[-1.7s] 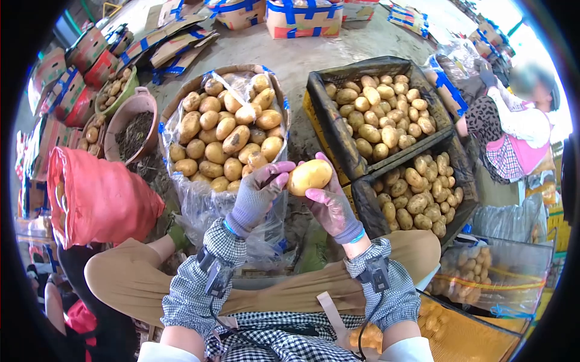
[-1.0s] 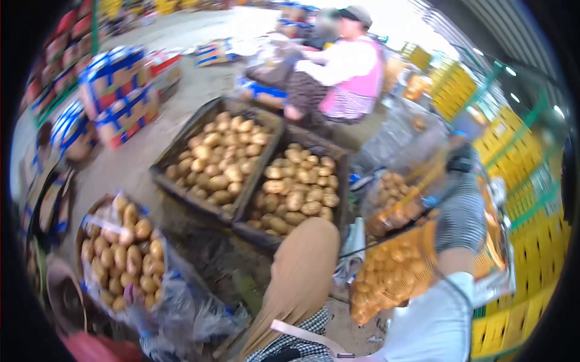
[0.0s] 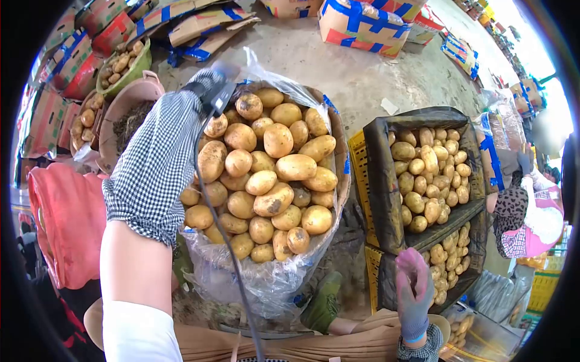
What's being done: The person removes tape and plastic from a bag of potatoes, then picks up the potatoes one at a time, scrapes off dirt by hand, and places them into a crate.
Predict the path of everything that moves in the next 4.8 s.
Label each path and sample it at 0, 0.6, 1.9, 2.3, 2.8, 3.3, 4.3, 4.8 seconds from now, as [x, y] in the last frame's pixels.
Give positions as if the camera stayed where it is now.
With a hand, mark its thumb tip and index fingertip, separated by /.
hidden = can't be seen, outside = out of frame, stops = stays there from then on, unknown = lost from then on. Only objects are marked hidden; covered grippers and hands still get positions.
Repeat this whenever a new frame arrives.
clear plastic liner bag: [258, 271] [271, 305] stops
rounded tan potato: [278, 140] [282, 134] [466, 240] hidden hidden hidden hidden hidden
smooth oval potato: [295, 167] [295, 167] [295, 167] [302, 164] [364, 280] [437, 249] hidden hidden
golden oblong potato: [319, 179] [319, 179] [319, 179] [319, 179] [319, 179] [319, 179] [348, 245] [361, 252]
left hand: [226, 74]/[226, 71] [299, 149]/[274, 119] [294, 210]/[283, 176] [309, 182]/[304, 152] [359, 305]/[370, 268] [332, 260]/[342, 234] [357, 291]/[362, 271] [354, 298]/[355, 268]
right hand: [400, 277]/[409, 252] [386, 289]/[395, 270] [443, 273]/[434, 255] [399, 280]/[393, 258] [372, 306]/[399, 281] [443, 273]/[431, 261] [379, 298]/[370, 260] [376, 292]/[388, 261]

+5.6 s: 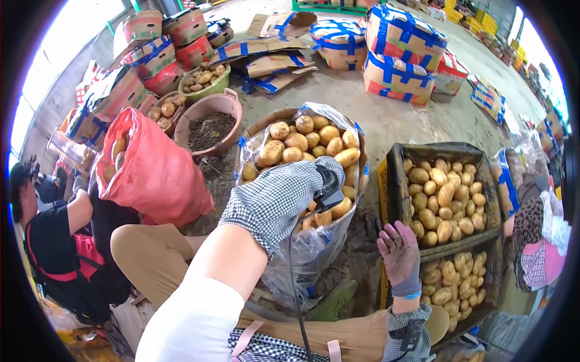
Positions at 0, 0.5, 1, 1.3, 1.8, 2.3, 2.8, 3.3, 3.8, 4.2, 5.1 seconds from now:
small dark potato: [336, 174] [337, 165] [202, 81] hidden hidden hidden hidden hidden hidden hidden hidden
round yellow potato: hidden hidden hidden hidden hidden hidden [314, 180] [400, 230] hidden hidden hidden
large dirt-patched potato: [310, 187] [310, 187] [310, 187] [310, 187] [310, 187] [310, 187] [310, 187] [310, 187] [292, 195] [315, 228] [306, 257]
left hand: [336, 187]/[343, 183] [340, 171]/[345, 166] [186, 75]/[207, 75] [197, 85]/[205, 91] [306, 163]/[315, 150] [311, 174]/[310, 170] [326, 177]/[307, 179] [308, 211]/[307, 187] [298, 212]/[304, 190] [308, 258]/[317, 202] [305, 273]/[310, 242]
right hand: [408, 229]/[397, 221] [399, 227]/[388, 220] [388, 218]/[379, 214] [380, 216]/[375, 212] [378, 224]/[375, 217] [373, 233]/[372, 223] [356, 235]/[358, 222] [418, 225]/[402, 218] unknown

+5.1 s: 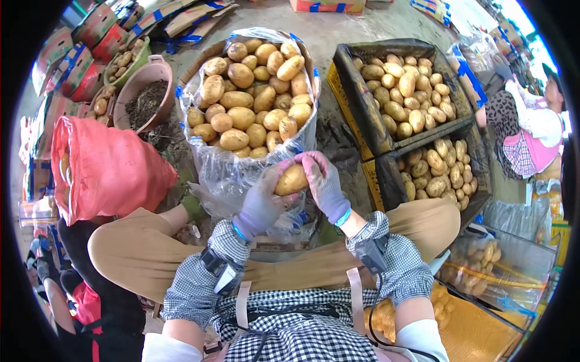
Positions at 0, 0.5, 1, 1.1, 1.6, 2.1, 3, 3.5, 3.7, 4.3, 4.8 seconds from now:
large dirt-patched potato: [291, 179] [297, 175] [281, 174] [283, 179] [260, 159] [273, 160] [278, 175] [274, 176] stops
small scraping knife: hidden hidden hidden hidden [341, 153] [334, 166] [299, 160] [289, 158] [287, 160] stops
left hand: [296, 198]/[289, 160] [305, 196]/[296, 158] [272, 172]/[289, 163] [275, 174]/[293, 169] [243, 152]/[268, 153] [249, 152]/[283, 155] [253, 162]/[287, 164] [257, 166]/[281, 165] stops
right hand: [306, 159]/[301, 158] [318, 154]/[306, 157] [299, 158]/[293, 152] [299, 161]/[291, 161] [345, 159]/[344, 151] [333, 173]/[334, 172] [305, 165]/[297, 157] [297, 170]/[290, 150] [294, 173]/[285, 154] [293, 170]/[283, 153] [288, 175]/[281, 155]

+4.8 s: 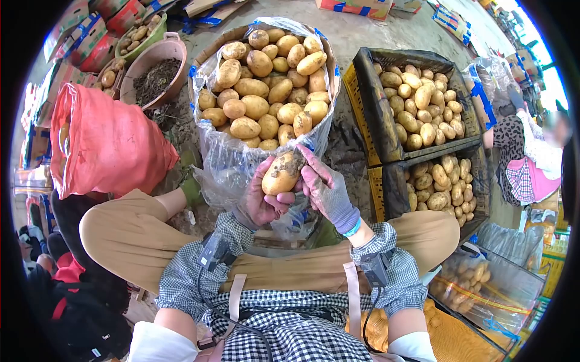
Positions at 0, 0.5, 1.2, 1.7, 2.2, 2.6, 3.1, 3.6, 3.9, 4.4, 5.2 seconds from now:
large dirt-patched potato: [283, 173] [279, 170] [289, 169] [287, 170] [289, 170] [290, 173] [324, 177] hidden hidden hidden hidden
small scraping knife: [299, 158] [291, 161] [305, 151] [307, 151] [304, 155] [291, 166] [330, 166] [368, 167] [333, 168] [363, 184] [329, 167]
speckled oval potato: [245, 129] [245, 129] [245, 129] [245, 129] [245, 129] [245, 129] [245, 129] [248, 127] [289, 149] [365, 157] hidden
round pinkish potato: [234, 109] [234, 109] [234, 109] [234, 109] [234, 109] [234, 109] [234, 109] [234, 109] [234, 109] [234, 109] [311, 144]
left hand: [267, 157]/[296, 166] [266, 158]/[292, 164] [299, 185]/[288, 150] [287, 182]/[284, 153] [281, 181]/[283, 155] [285, 184]/[281, 145] [312, 185]/[313, 157] [255, 136]/[247, 113] [283, 125]/[304, 161] [298, 155]/[298, 145] [299, 131]/[315, 129]
right hand: [303, 172]/[297, 151] [300, 174]/[296, 151] [309, 167]/[307, 145] [314, 165]/[307, 149] [306, 173]/[303, 150] [301, 181]/[296, 159] [342, 171]/[324, 170] [391, 159]/[372, 149] [340, 161]/[335, 146] [388, 163]/[370, 153] [331, 172]/[336, 145]

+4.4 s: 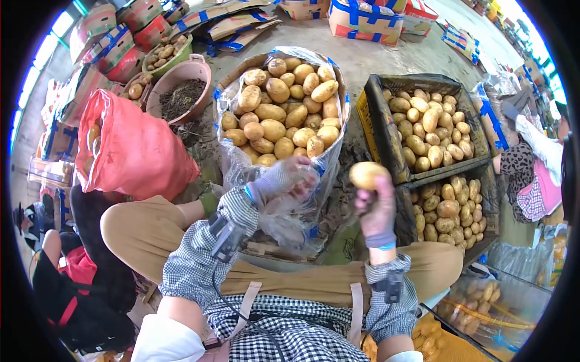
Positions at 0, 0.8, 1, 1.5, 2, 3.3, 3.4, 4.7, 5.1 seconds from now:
small scraping knife: [367, 201] [335, 183] [374, 194] [479, 222] hidden [394, 141] [379, 147] [379, 187] [425, 136]
round pinkish potato: [254, 130] [323, 165] [336, 176] [474, 214] hidden hidden hidden hidden hidden
plump yellow potato: [273, 129] [273, 129] [273, 129] [272, 126] [271, 123] [427, 98] hidden hidden hidden
long yellow potato: [270, 112] [270, 112] [270, 112] hidden hidden [273, 110] [273, 110] [380, 145] [446, 98]
left hand: [308, 173]/[309, 165] [309, 151]/[324, 150] [328, 171]/[336, 162] [269, 132]/[268, 121] [275, 127]/[275, 109] [272, 116]/[276, 104] [269, 113]/[274, 104] [280, 217]/[272, 213] [268, 166]/[271, 151]
right hand: [389, 181]/[374, 173] [336, 187]/[342, 165] [336, 190]/[345, 167] [470, 221]/[481, 209] unknown

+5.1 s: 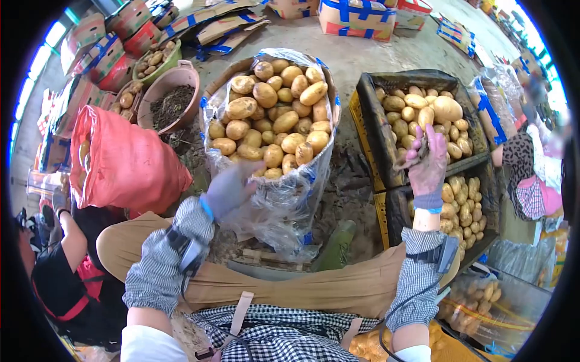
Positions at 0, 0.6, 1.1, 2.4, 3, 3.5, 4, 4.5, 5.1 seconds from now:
small scraping knife: [422, 149] [349, 167] hidden [350, 156] [311, 190] [350, 195] [378, 198] [390, 154] [349, 150]
blemished yellow potato: hidden [278, 151] [321, 182] hidden hidden hidden hidden hidden hidden
large mottled potato: [241, 108] [241, 108] [241, 108] [267, 121] [305, 177] [312, 202] [372, 164] hidden hidden
plump brown potato: [265, 95] [265, 95] [265, 95] [265, 95] [265, 95] [265, 95] [265, 95] [265, 95] [295, 122]
left hand: [257, 184]/[260, 167] [282, 169]/[281, 137] [316, 199]/[314, 162] [272, 137]/[261, 107] [314, 198]/[299, 154] [290, 180]/[312, 189] [284, 242]/[286, 235] [280, 134]/[272, 116] [311, 135]/[301, 117]
right hand: [441, 136]/[428, 125] [342, 170]/[341, 158] [318, 201]/[332, 167] [350, 168]/[353, 149] [320, 205]/[317, 182] [331, 197]/[323, 182] [393, 165]/[380, 164] [403, 150]/[394, 140] [339, 165]/[346, 147]

